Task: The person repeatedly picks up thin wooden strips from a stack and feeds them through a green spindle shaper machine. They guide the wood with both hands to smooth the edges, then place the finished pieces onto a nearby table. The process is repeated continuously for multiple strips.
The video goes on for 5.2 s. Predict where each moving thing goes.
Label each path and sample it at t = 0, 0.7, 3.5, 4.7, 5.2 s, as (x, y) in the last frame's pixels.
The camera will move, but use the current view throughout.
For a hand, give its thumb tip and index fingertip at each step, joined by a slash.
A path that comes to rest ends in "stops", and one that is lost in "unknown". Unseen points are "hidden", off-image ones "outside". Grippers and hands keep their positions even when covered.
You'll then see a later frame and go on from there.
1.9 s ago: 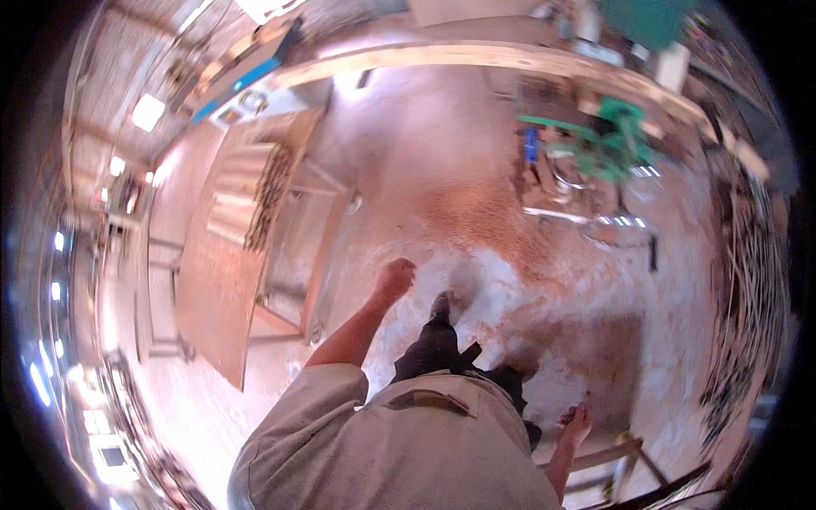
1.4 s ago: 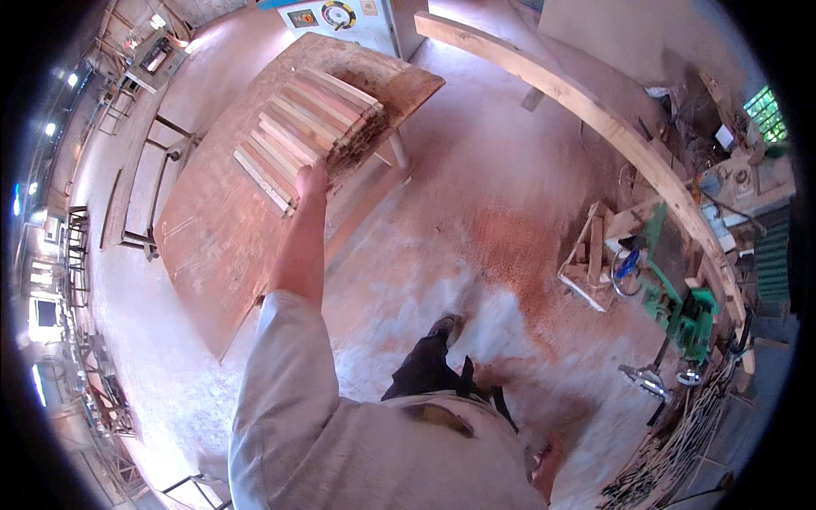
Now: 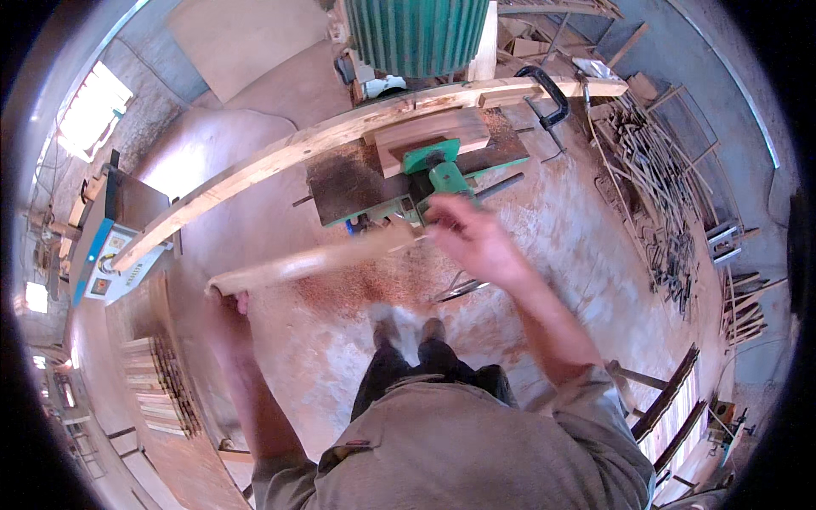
pale wooden strip: (316, 259) (368, 142) (400, 125) stops
left hand: (213, 288)/(223, 278) (276, 176)/(280, 174) (341, 147)/(347, 152) (344, 141)/(346, 149) (348, 140)/(351, 148)
right hand: (432, 230)/(433, 210) (552, 263)/(544, 262) unknown

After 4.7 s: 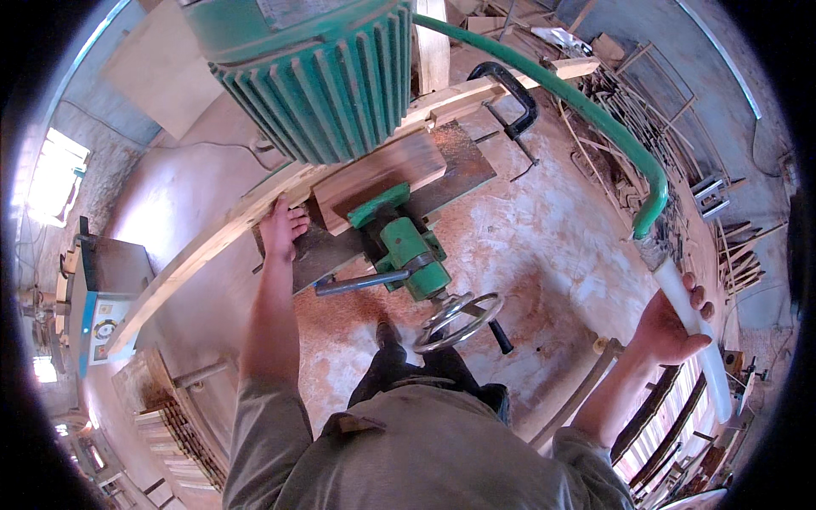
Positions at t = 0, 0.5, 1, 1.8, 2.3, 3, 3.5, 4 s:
pale wooden strip: (351, 162) (348, 159) (344, 162) (317, 184) (226, 250) (611, 429) (603, 472) hidden
green feed lever with white handle: (653, 178) (667, 165) hidden hidden hidden hidden hidden hidden
left hand: (285, 196)/(291, 201) (289, 194)/(296, 198) (293, 197)/(298, 200) (269, 215)/(274, 216) (167, 321)/(168, 314) (483, 395)/(479, 382) (458, 394)/(455, 389) (373, 425)/(374, 418)
right hand: (705, 348)/(705, 312) (730, 333)/(730, 297) unknown

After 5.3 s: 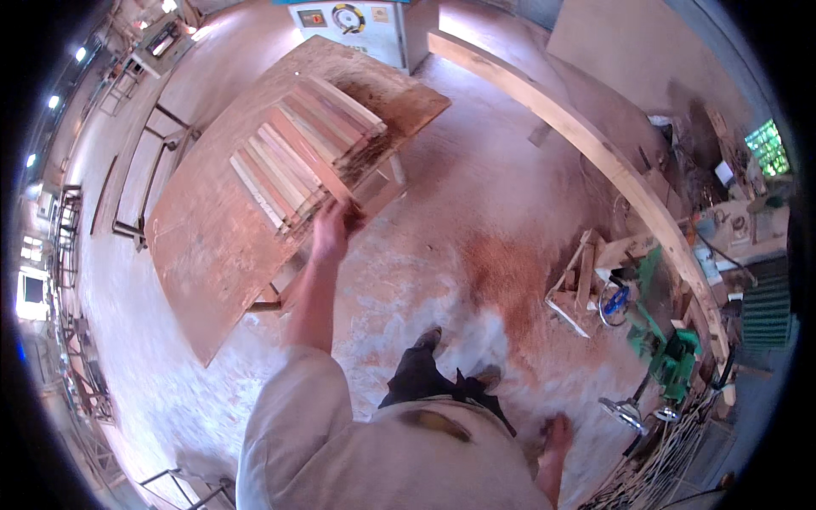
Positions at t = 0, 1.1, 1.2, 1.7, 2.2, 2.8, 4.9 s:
reddish wooden strip: (310, 156) (636, 245) (637, 242) (654, 259) (679, 287) (689, 293) (687, 291)
dark metal clamp lever: (682, 385) (682, 385) (682, 385) (682, 385) (682, 385) (671, 385) (676, 354)
left hand: (347, 201)/(354, 203) (603, 192)/(606, 195) (603, 193)/(606, 195) (614, 201)/(615, 205) (657, 246)/(652, 248) (672, 264)/(666, 268) (670, 264)/(664, 268)
right hand: (558, 415)/(555, 414) (700, 392)/(701, 384) (698, 396)/(698, 390) (662, 430)/(658, 426) (659, 435)/(654, 431) (683, 398)/(677, 386) unknown

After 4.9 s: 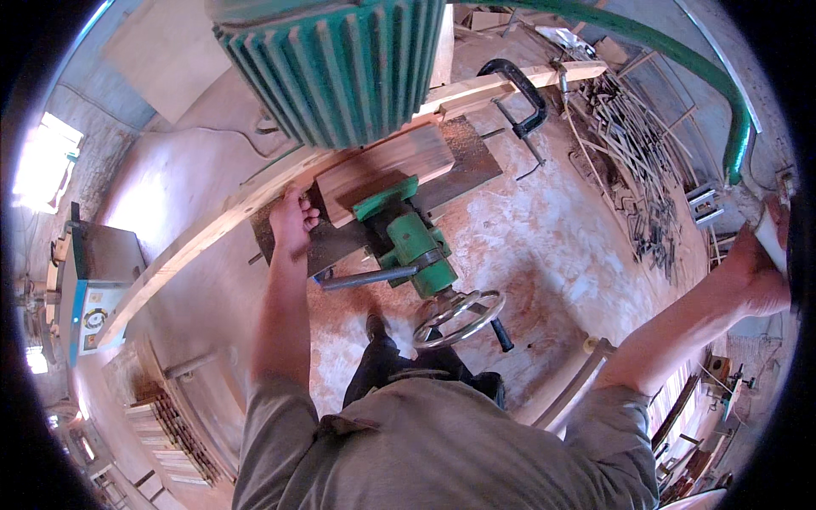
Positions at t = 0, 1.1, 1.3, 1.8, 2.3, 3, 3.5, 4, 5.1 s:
reddish wooden strip: (357, 147) (361, 142) (357, 147) (359, 145) (344, 155) (346, 155) (219, 245) (397, 262) (587, 471)
green feed lever with white handle: (736, 108) (668, 189) (655, 202) (691, 173) hidden hidden hidden hidden hidden
left hand: (296, 185)/(301, 191) (289, 185)/(297, 193) (288, 187)/(296, 194) (292, 185)/(302, 192) (301, 182)/(308, 190) (293, 186)/(300, 191) (165, 290)/(167, 288) (262, 330)/(271, 321) (440, 370)/(439, 366)

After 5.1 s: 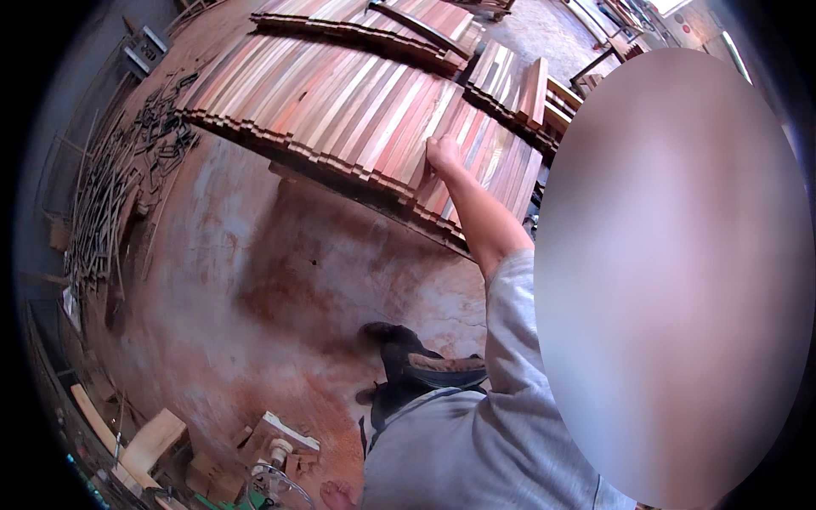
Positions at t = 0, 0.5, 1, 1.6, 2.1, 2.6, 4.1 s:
left hand: (330, 477)/(329, 473) (384, 486)/(379, 486) outside outside outside outside outside
right hand: (433, 142)/(438, 148) (352, 185)/(351, 187) (329, 405)/(336, 400) (337, 440)/(342, 433) outside/(374, 506) outside outside/(240, 508)

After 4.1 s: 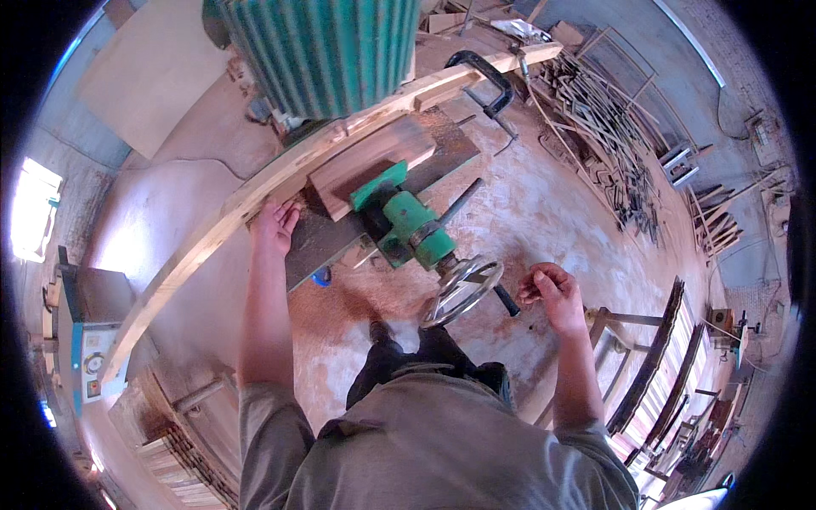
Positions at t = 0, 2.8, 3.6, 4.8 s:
light brown wooden strip: (329, 153) (334, 154) (331, 155) (349, 144)
left hand: (270, 199)/(278, 198) (280, 195)/(286, 201) (279, 193)/(286, 199) (295, 182)/(301, 186)

